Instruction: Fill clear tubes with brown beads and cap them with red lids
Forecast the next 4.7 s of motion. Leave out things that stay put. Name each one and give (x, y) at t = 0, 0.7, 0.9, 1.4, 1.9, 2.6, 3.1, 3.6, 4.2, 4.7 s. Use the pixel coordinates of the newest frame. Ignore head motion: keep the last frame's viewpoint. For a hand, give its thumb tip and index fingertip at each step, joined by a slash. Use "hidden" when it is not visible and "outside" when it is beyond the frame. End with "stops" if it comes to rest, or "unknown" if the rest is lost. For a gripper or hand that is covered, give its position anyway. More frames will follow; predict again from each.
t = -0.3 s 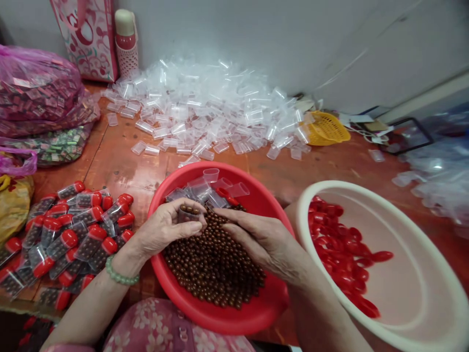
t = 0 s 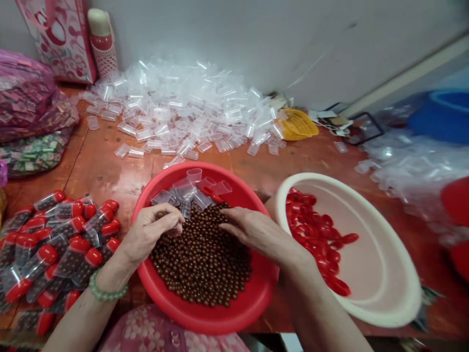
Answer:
clear tube of brown beads: (169, 221) (174, 224) (174, 226) (172, 221) (169, 222) (171, 220) (171, 213) (181, 221) (183, 227) (187, 237)
red lid: (218, 198) (209, 195) (211, 198) (218, 217) (214, 211) (198, 221) (184, 226) (214, 221) (209, 228) (220, 223)
left hand: (181, 213)/(183, 223) (171, 199)/(190, 212) (176, 206)/(188, 213) (165, 197)/(184, 206) (156, 193)/(183, 207) (181, 215)/(183, 205) (183, 225)/(182, 198) (192, 233)/(196, 220) (194, 238)/(199, 227) (196, 243)/(203, 230)
right hand: (222, 224)/(217, 218) (219, 202)/(214, 199) (221, 205)/(215, 200) (213, 232)/(214, 211) (204, 223)/(213, 193) (199, 226)/(192, 196) (189, 232)/(185, 225) (217, 223)/(218, 211) (203, 232)/(201, 217) (215, 224)/(213, 206)

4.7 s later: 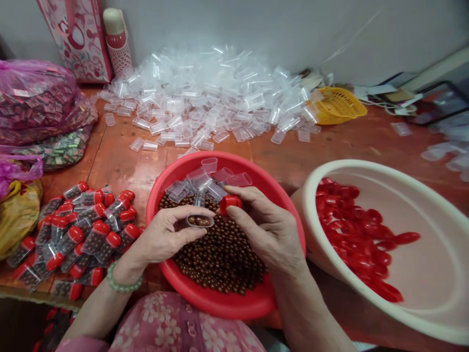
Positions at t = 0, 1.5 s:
red lid: (231, 203) (202, 216)
right hand: (227, 208)/(224, 190) (212, 225)/(195, 214)

